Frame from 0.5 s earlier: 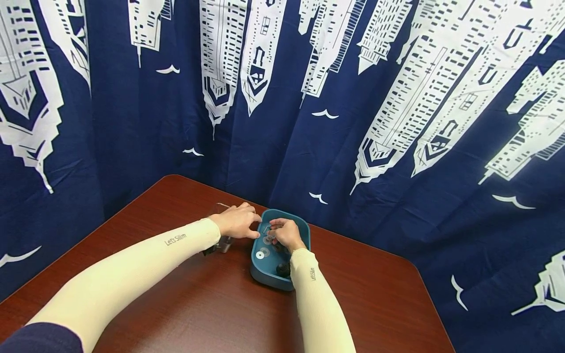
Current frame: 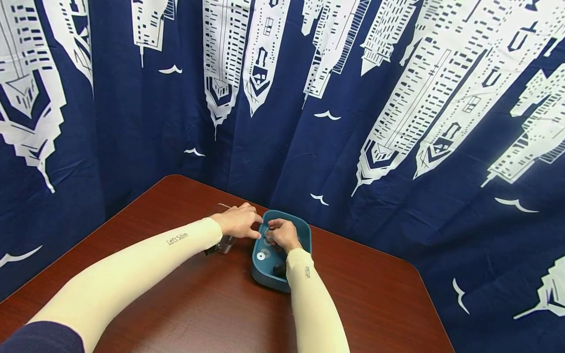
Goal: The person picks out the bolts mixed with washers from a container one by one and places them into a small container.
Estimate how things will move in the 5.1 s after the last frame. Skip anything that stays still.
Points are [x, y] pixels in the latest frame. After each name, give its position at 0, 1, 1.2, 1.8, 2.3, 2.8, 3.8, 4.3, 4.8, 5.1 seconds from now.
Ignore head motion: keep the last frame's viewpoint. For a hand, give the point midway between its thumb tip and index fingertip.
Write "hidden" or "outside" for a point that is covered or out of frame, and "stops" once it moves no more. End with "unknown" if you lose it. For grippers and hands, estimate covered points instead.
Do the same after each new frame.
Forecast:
small silver bolt: hidden hidden hidden hidden [269, 234] [270, 228] [271, 222] [263, 220] [259, 219] [254, 218]
left hand: [268, 230] [268, 229] [268, 230] [267, 229] [267, 229] [267, 229] [258, 224] [247, 219] [236, 216] [231, 216]
right hand: [273, 230] [272, 230] [272, 231] [273, 231] [272, 232] [274, 229] [275, 222] [269, 219] [262, 218] [259, 218]

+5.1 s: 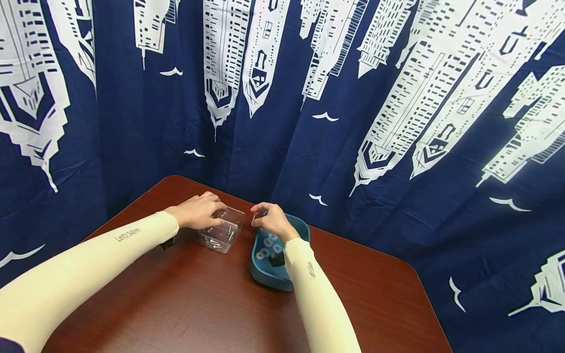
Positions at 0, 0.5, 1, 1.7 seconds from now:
small silver bolt: [253, 218] [245, 216] [237, 217] [231, 217]
left hand: [231, 215] [222, 214] [218, 214] [217, 216]
right hand: [258, 218] [249, 218] [241, 218] [238, 217]

